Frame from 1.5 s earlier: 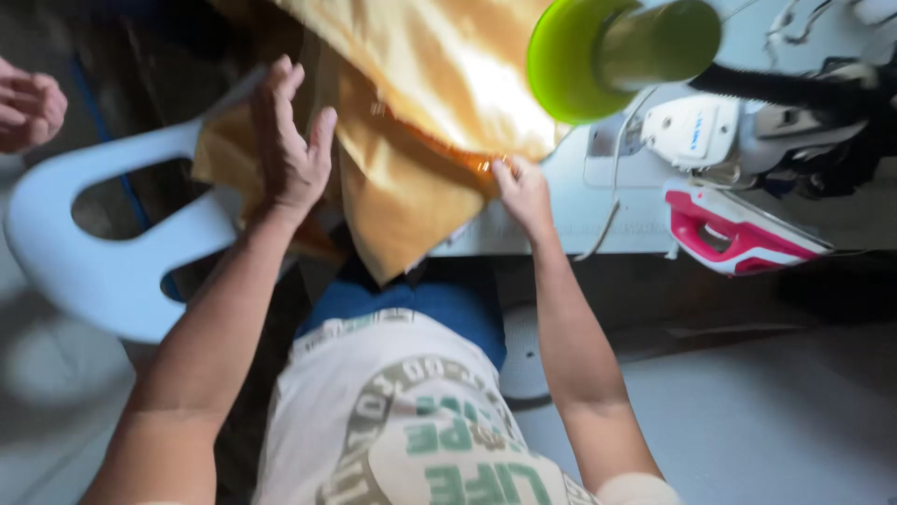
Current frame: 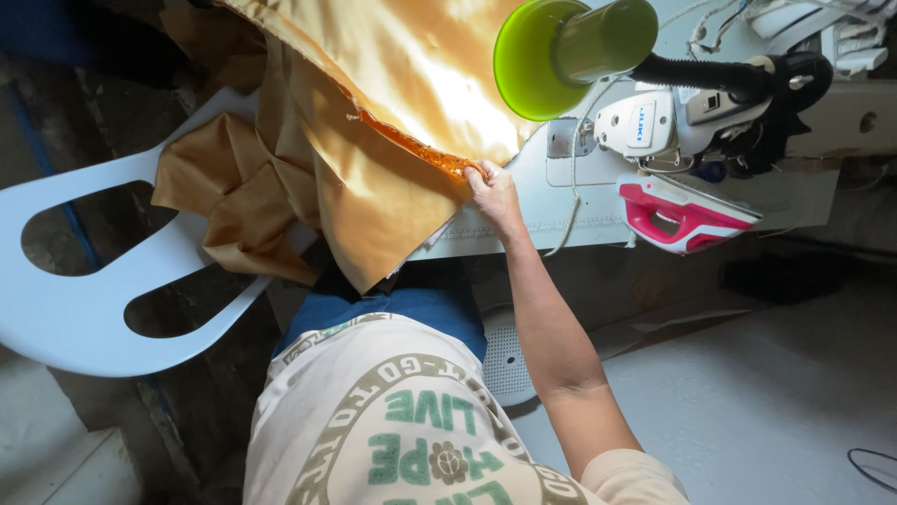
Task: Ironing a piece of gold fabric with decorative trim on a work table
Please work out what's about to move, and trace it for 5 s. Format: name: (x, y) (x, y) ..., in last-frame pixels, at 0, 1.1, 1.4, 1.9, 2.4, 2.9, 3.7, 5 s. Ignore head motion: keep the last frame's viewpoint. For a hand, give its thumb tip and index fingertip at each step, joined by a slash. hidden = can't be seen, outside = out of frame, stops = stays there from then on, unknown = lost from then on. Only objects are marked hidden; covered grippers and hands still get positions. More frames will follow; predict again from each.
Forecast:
gold satin fabric with sequin trim: (392, 119) (404, 128) (409, 131) (415, 127) (401, 115) (406, 130) (414, 144) (414, 132)
right hand: (468, 172)/(461, 172) (472, 174)/(480, 198) (472, 178)/(479, 198) (469, 177)/(488, 173) (401, 194)/(440, 156) stops

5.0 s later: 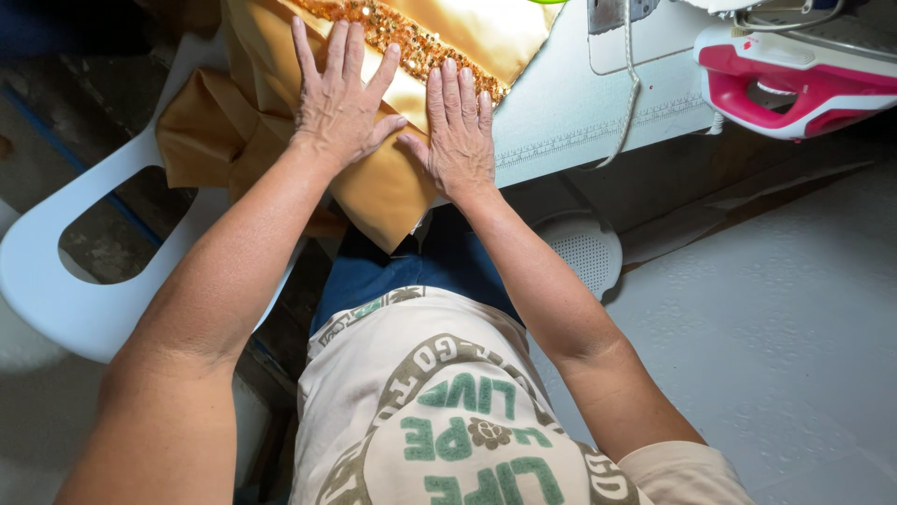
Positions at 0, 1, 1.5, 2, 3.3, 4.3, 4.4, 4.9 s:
pink and white iron: (796, 84) (796, 84) (796, 84) (796, 84) (796, 84) (812, 75) (796, 102) (514, 160)
left hand: (408, 127)/(398, 47) (437, 67)/(366, 12) (455, 82)/(366, 13) (458, 85)/(363, 13) (465, 83)/(365, 9) stops
right hand: (395, 136)/(435, 72) (403, 140)/(439, 78) (448, 152)/(477, 92) (766, 122)/(828, 147) (485, 102)/(497, 127) (792, 96)/(792, 98) (796, 119)/(788, 129) (511, 178)/(518, 128)

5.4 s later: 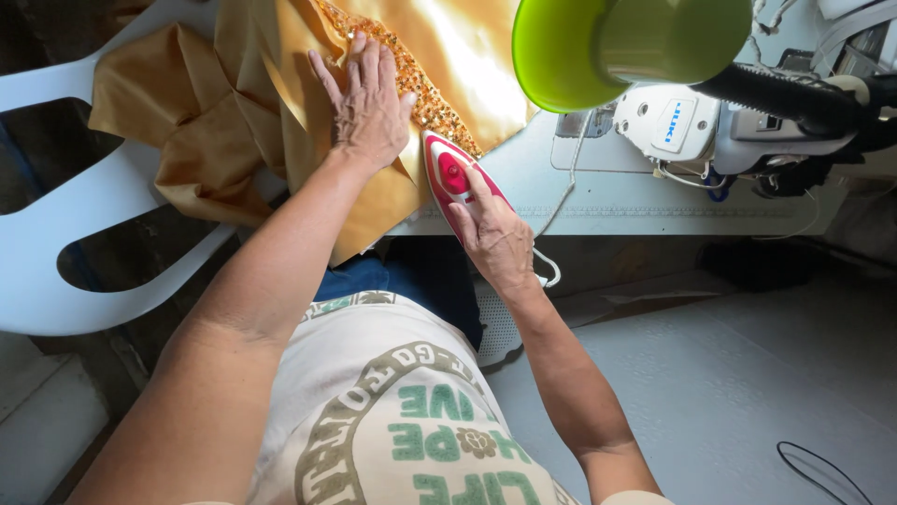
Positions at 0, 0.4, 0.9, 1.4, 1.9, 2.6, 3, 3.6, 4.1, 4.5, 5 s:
gold satin fabric with sequin trim: (399, 84) (391, 77) (382, 72) (380, 61) (380, 56) (382, 61) (392, 62) (391, 72) (385, 58) (387, 42) (379, 57)
pink and white iron: (462, 189) (444, 151) (423, 126) (415, 117) (399, 93) (398, 81) (418, 120) (446, 161) (399, 122) (382, 86) (379, 74)
left hand: (414, 93)/(384, 47) (374, 91)/(384, 49) (341, 70)/(368, 29) (337, 27)/(341, 16) (336, 13)/(330, 22) outside (322, 5)/(334, 10) outside/(328, 3) outside/(329, 2) outside outside
right hand: (452, 207)/(468, 164) (422, 170)/(440, 122) (395, 138)/(406, 91) (390, 126)/(405, 80) (375, 104)/(385, 62) (373, 98)/(389, 51) (395, 131)/(411, 89) (419, 166)/(442, 128) (382, 127)/(396, 87) (352, 81)/(369, 41) (351, 80)/(361, 45)

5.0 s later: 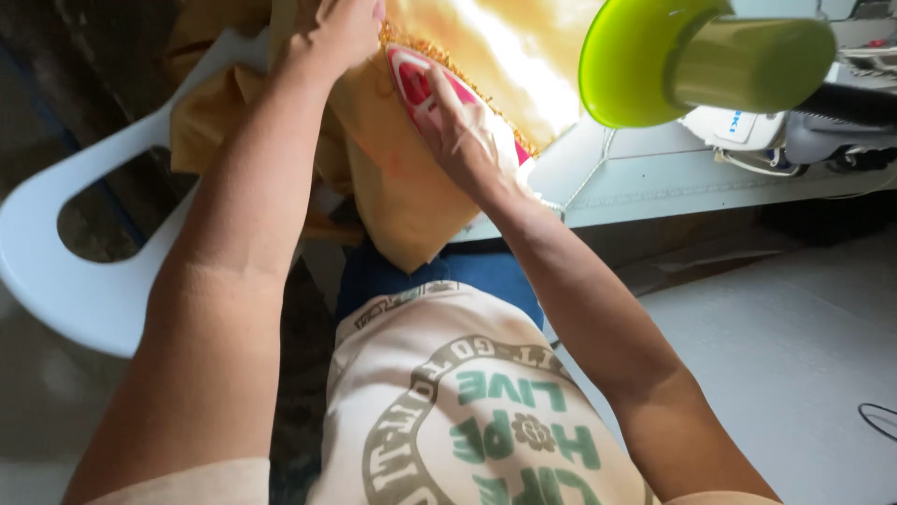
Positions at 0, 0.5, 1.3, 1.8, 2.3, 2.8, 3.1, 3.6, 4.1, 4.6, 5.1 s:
gold satin fabric with sequin trim: (428, 73) (427, 52) (432, 53) (440, 75) (437, 78) (431, 68) (431, 66) (429, 67) (435, 79) (426, 61) (422, 56)
pink and white iron: (448, 109) (448, 101) (471, 118) (510, 169) (519, 171) (480, 143) (474, 133) (488, 150) (520, 205) (456, 126) (441, 106)
left hand: (372, 18)/(377, 22) (372, 8)/(379, 18) (354, 22)/(373, 16) (428, 78)/outside (425, 77)/outside (423, 74)/outside (393, 41)/outside (394, 43)/outside (394, 42)/outside (389, 38)/(375, 9) (345, 24)/(373, 13)
right hand: (419, 115)/(426, 80) (420, 110)/(428, 68) (450, 122)/(472, 77) (488, 162)/(515, 126) (498, 177)/(515, 137) (457, 151)/(472, 109) (450, 136)/(460, 97) (463, 161)/(481, 121) (509, 202)/(529, 166) (425, 122)/(439, 87) (405, 107)/(414, 74)

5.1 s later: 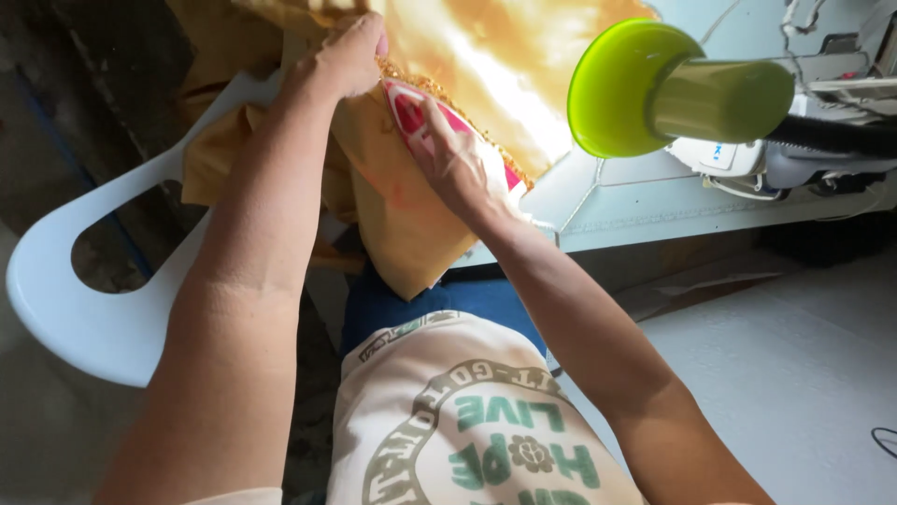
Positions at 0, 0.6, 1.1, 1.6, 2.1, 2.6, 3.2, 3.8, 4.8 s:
gold satin fabric with sequin trim: (428, 95) (436, 110) (447, 118) (449, 126) (451, 129) (441, 114) stops
pink and white iron: (446, 140) (482, 177) (517, 209) (539, 238) (525, 212) (486, 180) (465, 153) (459, 155) (492, 178)
left hand: (357, 68)/(382, 58) (360, 67)/(383, 55) (467, 198)/(471, 146) (471, 212)/(469, 148) (440, 142)/(450, 129) (408, 90)/(416, 92) (383, 81)/(411, 70) (389, 80)/(407, 66) (378, 77)/(405, 70)
right hand: (412, 141)/(420, 112) (453, 178)/(468, 145) (487, 208)/(502, 173) (522, 238)/(536, 204) (502, 213)/(520, 175) (459, 182)/(470, 148) (431, 153)/(433, 115) (430, 151)/(431, 121) (463, 171)/(486, 142)

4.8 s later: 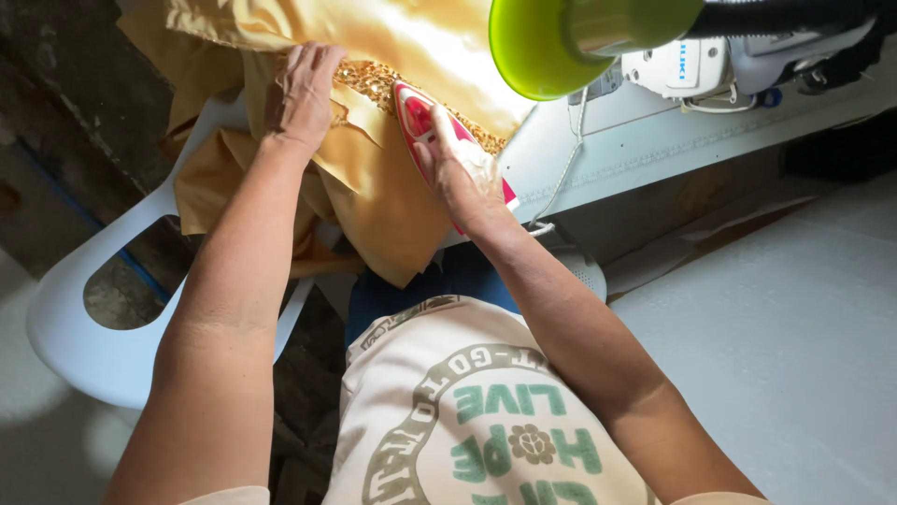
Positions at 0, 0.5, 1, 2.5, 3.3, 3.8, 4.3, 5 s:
gold satin fabric with sequin trim: (385, 95) (391, 101) (404, 92) (374, 86) (370, 90) (378, 83) (374, 82) (421, 128)
pink and white iron: (444, 147) (492, 187) (559, 231) (726, 157) stops
left hand: (318, 70)/(343, 58) (359, 76)/(347, 74) (393, 104)/(356, 68) (382, 114)/(354, 84) (404, 173)/(370, 134) (440, 238)/(428, 221) (443, 234)/(425, 215) (502, 267)/(499, 268)
right hand: (414, 147)/(434, 112) (468, 179)/(488, 144) (536, 223)/(569, 198) (531, 182)/(530, 166) (533, 172)/(521, 161) (541, 65)/(564, 60) (558, 55)/(561, 49) (608, 108)/(616, 103)

